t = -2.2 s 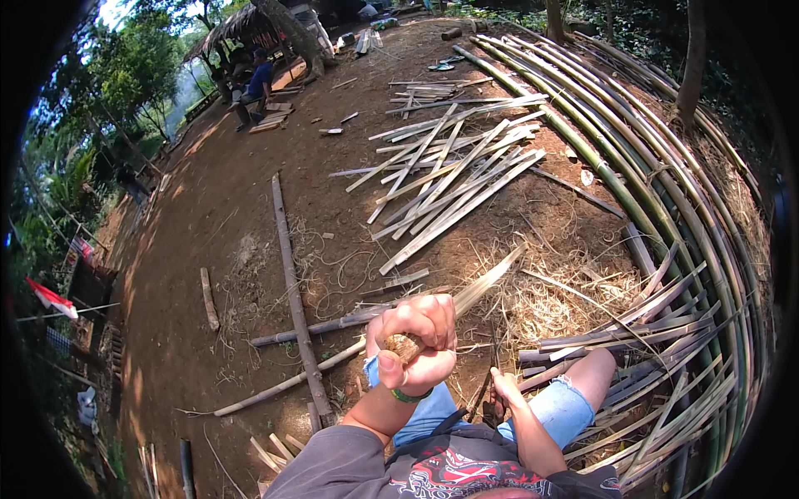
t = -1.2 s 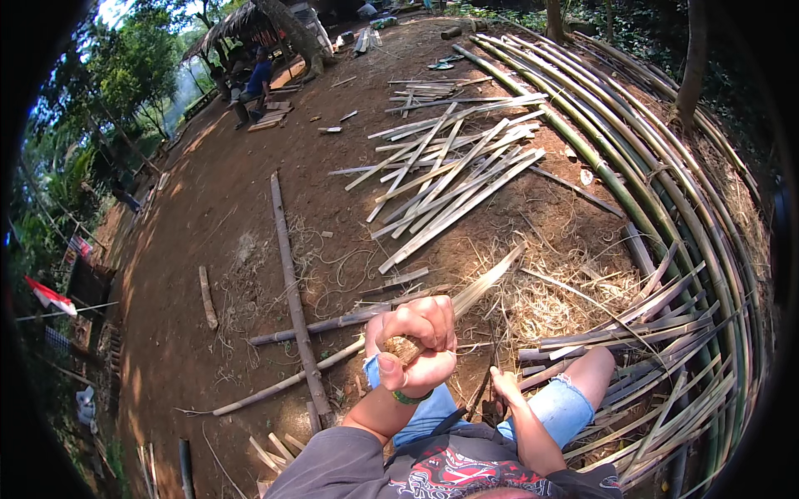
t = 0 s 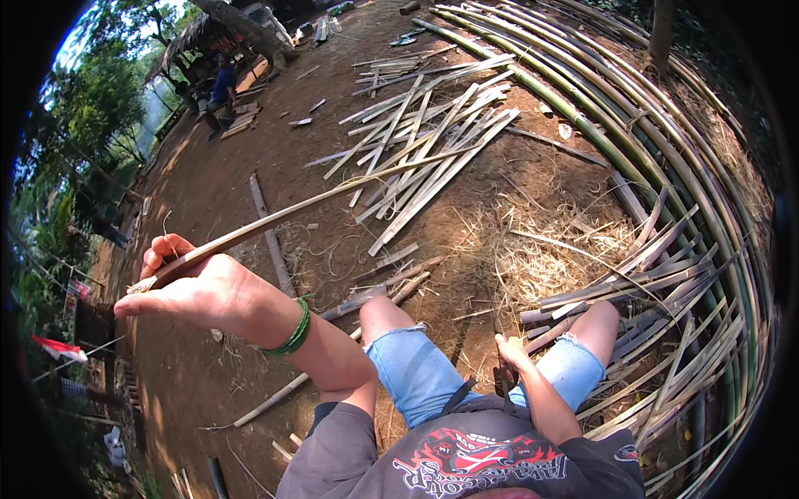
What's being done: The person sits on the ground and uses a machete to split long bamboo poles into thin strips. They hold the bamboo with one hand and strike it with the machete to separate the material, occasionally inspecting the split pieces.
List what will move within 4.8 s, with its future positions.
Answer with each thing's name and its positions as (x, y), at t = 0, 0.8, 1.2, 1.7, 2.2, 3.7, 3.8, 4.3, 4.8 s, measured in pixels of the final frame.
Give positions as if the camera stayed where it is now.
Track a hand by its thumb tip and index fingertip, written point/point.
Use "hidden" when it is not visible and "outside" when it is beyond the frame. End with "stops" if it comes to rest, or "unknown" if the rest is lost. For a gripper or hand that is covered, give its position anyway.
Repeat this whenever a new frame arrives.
bamboo strip: (343, 190) (407, 240) (406, 240) (415, 244) (417, 247) (450, 240) (445, 241) (433, 229) (423, 237)
machete with wooden handle: (494, 319) (494, 307) (503, 271) (464, 250) (463, 250) (476, 255) (445, 260) (456, 249) (505, 247)
left hand: (119, 321)/(150, 273) (280, 259)/(352, 256) (294, 262)/(366, 255) (306, 279)/(384, 265) (308, 290)/(384, 273) (279, 332)/(340, 316) (281, 343)/(343, 325) (243, 300)/(306, 293) (249, 284)/(316, 278)
right hand: (498, 334)/(503, 353) (501, 329)/(500, 347) (511, 309)/(500, 326) (481, 318)/(474, 332) (483, 320)/(474, 333) (489, 294)/(489, 308) (473, 309)/(473, 320) (478, 292)/(476, 301) (506, 265)/(509, 275)

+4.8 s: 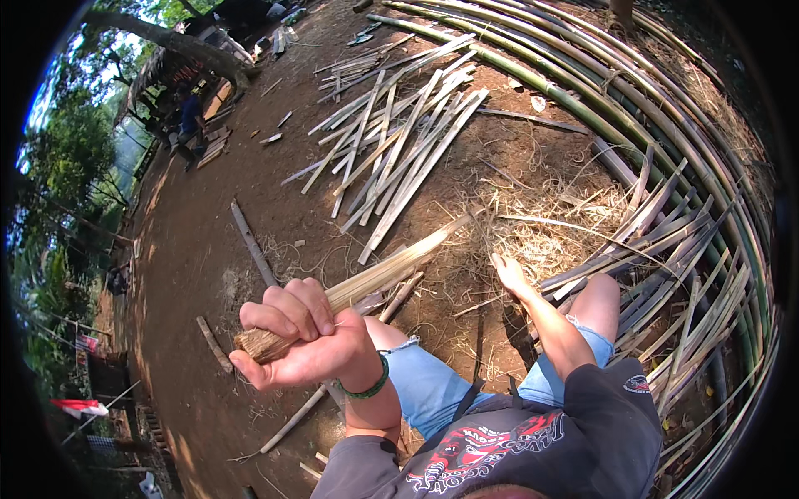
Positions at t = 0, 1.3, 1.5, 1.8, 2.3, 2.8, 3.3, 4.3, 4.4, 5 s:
bamboo strip: (390, 269) (352, 289) (337, 302) (340, 313) (351, 332) (364, 335) (365, 338) (410, 286) (408, 286) (409, 266)
machete with wooden handle: (491, 237) (501, 254) (479, 254) (507, 253) (501, 268) (501, 269) (502, 271) (437, 263) (433, 263) (490, 259)
left hand: (223, 355)/(287, 334) (183, 380)/(254, 353) (190, 380)/(259, 362) (188, 373)/(263, 358) (218, 416)/(295, 389) (230, 437)/(314, 404) (232, 448)/(318, 408) (196, 410)/(256, 383) (195, 409)/(255, 383) (174, 358)/(239, 342)
right hand: (495, 255)/(499, 264) (513, 271)/(519, 283) (497, 278)/(504, 293) (517, 270)/(525, 280) (511, 288)/(517, 300) (511, 287)/(519, 301) (512, 289)/(517, 303) (468, 295)/(473, 305) (467, 296)/(473, 305) (498, 277)/(502, 291)

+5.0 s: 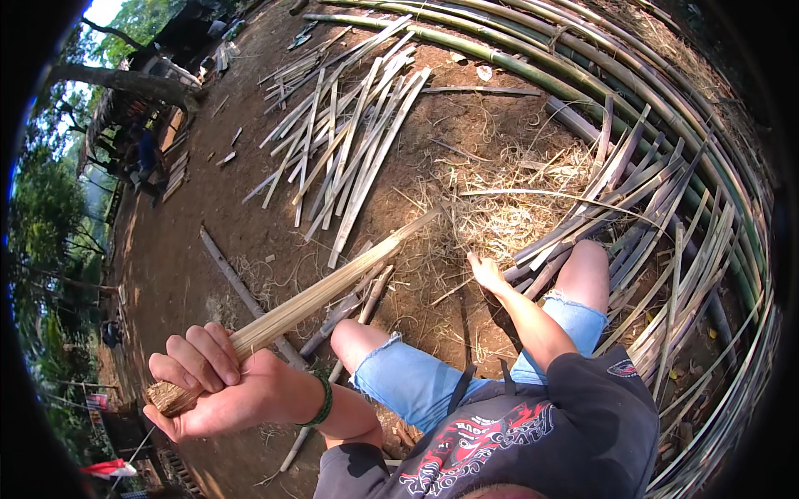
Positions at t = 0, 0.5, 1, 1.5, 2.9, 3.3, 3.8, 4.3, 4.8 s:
bamboo strip: (340, 279) (330, 271) (318, 264) (337, 261) (349, 375) (356, 371) (348, 369) (272, 341) (330, 188)
machete with wooden handle: (459, 237) (415, 234) (361, 275) (401, 244) (472, 253) (478, 245) (476, 247) (467, 249) (436, 156)
left hand: (140, 411)/(191, 387) (118, 381)/(172, 362) (124, 372)/(170, 358) (124, 387)/(177, 368) outside/(345, 485) outside/(348, 485) outside/(331, 481) (159, 395)/(188, 366) (103, 214)/(161, 170)
right hand: (470, 255)/(477, 267) (446, 262)/(453, 272) (417, 305)/(434, 315) (438, 275)/(448, 285) (486, 266)/(498, 283) (490, 262)/(499, 281) (486, 264)/(497, 276) (487, 260)/(497, 273) (433, 229)/(442, 225)

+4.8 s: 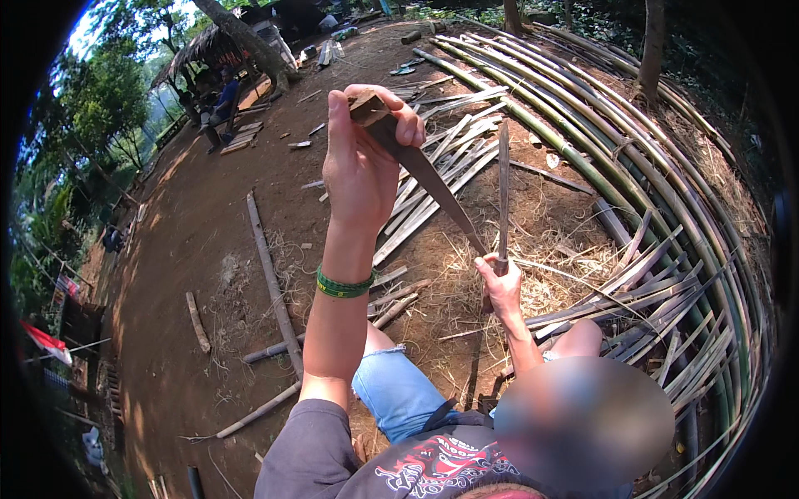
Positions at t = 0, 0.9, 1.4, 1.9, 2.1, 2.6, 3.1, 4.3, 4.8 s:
bamboo strip: (439, 190) (524, 180) (320, 214) (367, 200) (351, 214) (319, 233) (381, 221) (394, 243) (396, 241)
machete with wooden handle: (504, 210) (664, 140) (563, 230) (512, 283) (507, 292) (509, 308) stops
left hand: (327, 99)/(396, 107) (357, 229)/(411, 224) (209, 238)/(245, 226) (332, 162)/(348, 163) (319, 186)/(327, 186) (261, 248)/(271, 241) (316, 257)/(328, 245) (340, 267)/(354, 257) unknown
right hand: (482, 264)/(487, 265) (649, 162)/(631, 162) (559, 236)/(549, 253) (511, 304)/(508, 323) (503, 311)/(504, 327) (507, 326)/(517, 331) (512, 325)/(523, 333) stops

